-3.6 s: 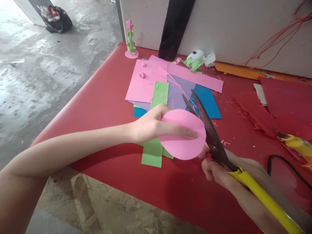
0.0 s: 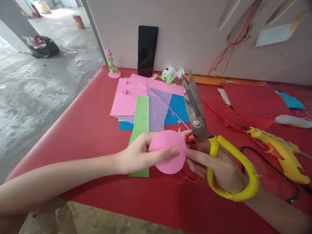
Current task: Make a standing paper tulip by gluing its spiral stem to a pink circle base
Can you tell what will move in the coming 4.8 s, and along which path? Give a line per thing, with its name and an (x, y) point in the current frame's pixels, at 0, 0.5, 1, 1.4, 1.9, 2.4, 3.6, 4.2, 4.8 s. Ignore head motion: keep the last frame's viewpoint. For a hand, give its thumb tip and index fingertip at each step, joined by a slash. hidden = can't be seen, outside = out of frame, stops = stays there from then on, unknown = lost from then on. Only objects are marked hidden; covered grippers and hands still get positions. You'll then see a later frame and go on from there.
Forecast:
pink paper circle: (168, 152) (160, 133) (157, 126) (162, 138) (156, 135) (160, 141) (156, 139) stops
yellow and red handled scissors: hidden (208, 146) (204, 168) (204, 172) (205, 168) stops
left hand: (180, 154)/(175, 160) (168, 126)/(163, 145) (163, 120)/(153, 142) (175, 134)/(160, 148) (175, 134)/(161, 144) (178, 144)/(166, 148) (175, 141)/(166, 143) (175, 135)/(167, 140) (174, 136)/(166, 140)

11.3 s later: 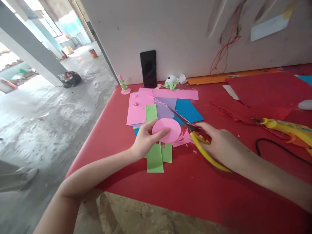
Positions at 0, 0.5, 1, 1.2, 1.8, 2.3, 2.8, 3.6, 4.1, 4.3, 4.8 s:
pink paper circle: (167, 131) (163, 127) (165, 130) (168, 131) (168, 138) (169, 143) (175, 129) (172, 136) (173, 137) (174, 137) (172, 134)
left hand: (172, 127)/(167, 129) (166, 120)/(164, 129) (164, 120)/(165, 130) (166, 121)/(165, 130) (171, 138)/(166, 144) (170, 150)/(164, 150) (159, 136)/(165, 127) (172, 141)/(174, 143) (170, 142)/(174, 144) (172, 142)/(175, 142) (172, 139)/(171, 133)

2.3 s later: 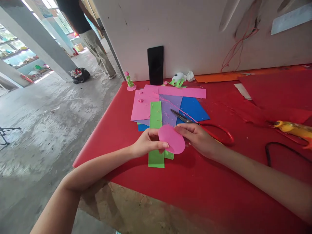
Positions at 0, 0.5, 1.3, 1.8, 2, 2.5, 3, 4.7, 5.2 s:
pink paper circle: (172, 139) (178, 126) (175, 133) (176, 134) (177, 135) (175, 131) (181, 129) (159, 143) (159, 143)
left hand: (172, 146)/(166, 146) (162, 132)/(169, 123) (174, 138)/(177, 140) (172, 139)/(176, 141) (175, 139)/(178, 140) (175, 136)/(174, 130) (160, 128)/(168, 115) (155, 148)/(157, 147) (156, 149)/(157, 148)
right hand: (171, 128)/(181, 139) (180, 115)/(191, 129) (174, 133)/(182, 132) (182, 127)/(180, 132) (186, 126)/(183, 135) (175, 129)/(183, 133) (182, 123)/(190, 130) unknown

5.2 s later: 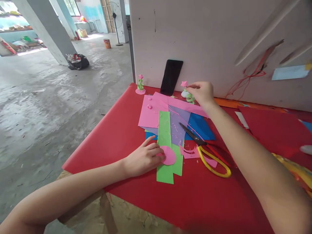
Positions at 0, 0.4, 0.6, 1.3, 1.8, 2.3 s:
paper tulip with green spiral stem: (189, 95) (183, 134) (176, 154) (173, 158) (169, 163) (172, 166)
left hand: (163, 162)/(163, 160) (162, 162)/(163, 157) (161, 162)/(163, 157) (159, 162)/(161, 158) (159, 160)/(156, 157) (162, 155)/(160, 142)
right hand: (185, 90)/(184, 89) (182, 120)/(181, 117) (171, 135)/(174, 132) (172, 143)/(172, 144) (171, 147)/(173, 148) (171, 146)/(178, 144)

